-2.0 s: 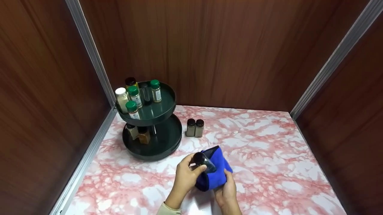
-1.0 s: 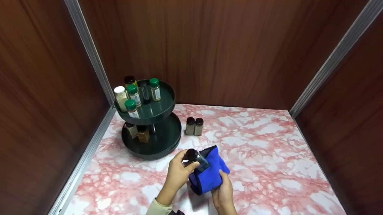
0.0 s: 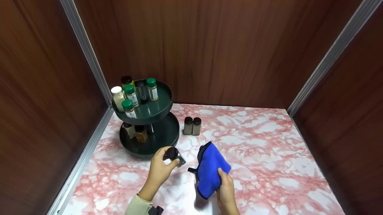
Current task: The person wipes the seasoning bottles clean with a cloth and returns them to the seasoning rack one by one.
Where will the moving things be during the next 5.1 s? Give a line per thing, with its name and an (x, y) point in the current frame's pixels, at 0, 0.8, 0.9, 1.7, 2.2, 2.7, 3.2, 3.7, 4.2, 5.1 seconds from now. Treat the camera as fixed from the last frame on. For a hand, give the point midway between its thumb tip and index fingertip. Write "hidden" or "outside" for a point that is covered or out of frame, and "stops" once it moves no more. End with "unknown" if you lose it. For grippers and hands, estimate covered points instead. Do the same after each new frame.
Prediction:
blue cloth with black trim: (211, 170) (213, 170) (213, 170) (216, 169) (217, 169) (219, 170) (221, 168) (221, 170) (222, 170) (220, 168)
black-capped dark seasoning bottle: (176, 157) (153, 147) (150, 145) (140, 140) stops
left hand: (179, 152) (157, 142) (154, 140) (144, 137) (144, 137) (143, 138) (147, 130) (175, 128) (186, 124) (191, 119)
right hand: (219, 165) (221, 165) (221, 165) (224, 164) (225, 165) (227, 165) stops

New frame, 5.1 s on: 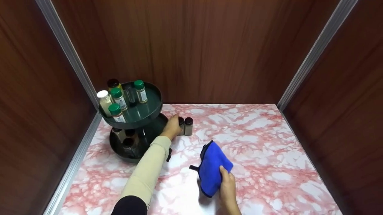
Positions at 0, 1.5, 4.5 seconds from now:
blue cloth with black trim: (213, 167) (220, 167) (193, 161)
black-capped beige seasoning bottle: (181, 127) (185, 136) hidden
left hand: (183, 120) (189, 132) (197, 164)
right hand: (222, 163) (228, 163) (202, 163)

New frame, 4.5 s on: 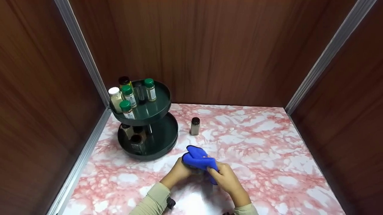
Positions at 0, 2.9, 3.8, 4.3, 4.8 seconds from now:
blue cloth with black trim: (199, 160) (198, 163) (212, 168) (208, 166) (210, 159)
right hand: (208, 162) (206, 173) (219, 160) (214, 161) (218, 154)

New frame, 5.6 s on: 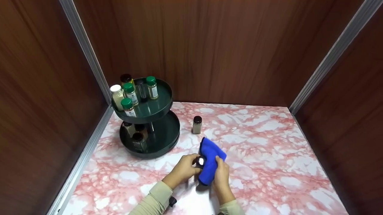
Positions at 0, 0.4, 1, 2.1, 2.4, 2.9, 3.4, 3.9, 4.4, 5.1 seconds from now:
blue cloth with black trim: (211, 159) (215, 168) (220, 163) (215, 164) (212, 161) (215, 162) (213, 170) (211, 164) (216, 169) (222, 167)
right hand: (218, 154) (222, 160) (229, 157) (221, 157) (218, 156) (222, 156) (219, 163) (217, 159) (224, 163) (230, 160)

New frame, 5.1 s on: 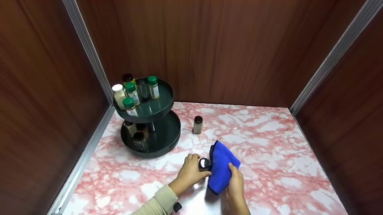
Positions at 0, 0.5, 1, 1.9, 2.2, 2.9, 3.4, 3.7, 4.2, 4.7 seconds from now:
blue cloth with black trim: (222, 167) (218, 163) (210, 164) (214, 169) (213, 160) (211, 159) (217, 169) (220, 165) (222, 164) (217, 162)
right hand: (230, 160) (226, 156) (215, 159) (218, 161) (220, 155) (218, 157) (224, 163) (229, 161) (231, 159) (224, 159)

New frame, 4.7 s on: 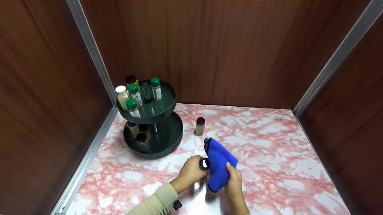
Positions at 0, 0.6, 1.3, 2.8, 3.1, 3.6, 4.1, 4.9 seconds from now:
blue cloth with black trim: (219, 164) (215, 168) (214, 168) (214, 167) (217, 169) (216, 163) (206, 172) (207, 172)
black-capped beige seasoning bottle: (205, 165) (205, 165) (206, 165) (205, 165) (205, 165) (207, 161) (203, 154) (200, 153)
left hand: (208, 166) (207, 166) (208, 166) (207, 167) (208, 167) (213, 161) (208, 150) (205, 149)
right hand: (227, 160) (220, 163) (220, 163) (219, 162) (221, 164) (219, 156) (218, 163) (219, 162)

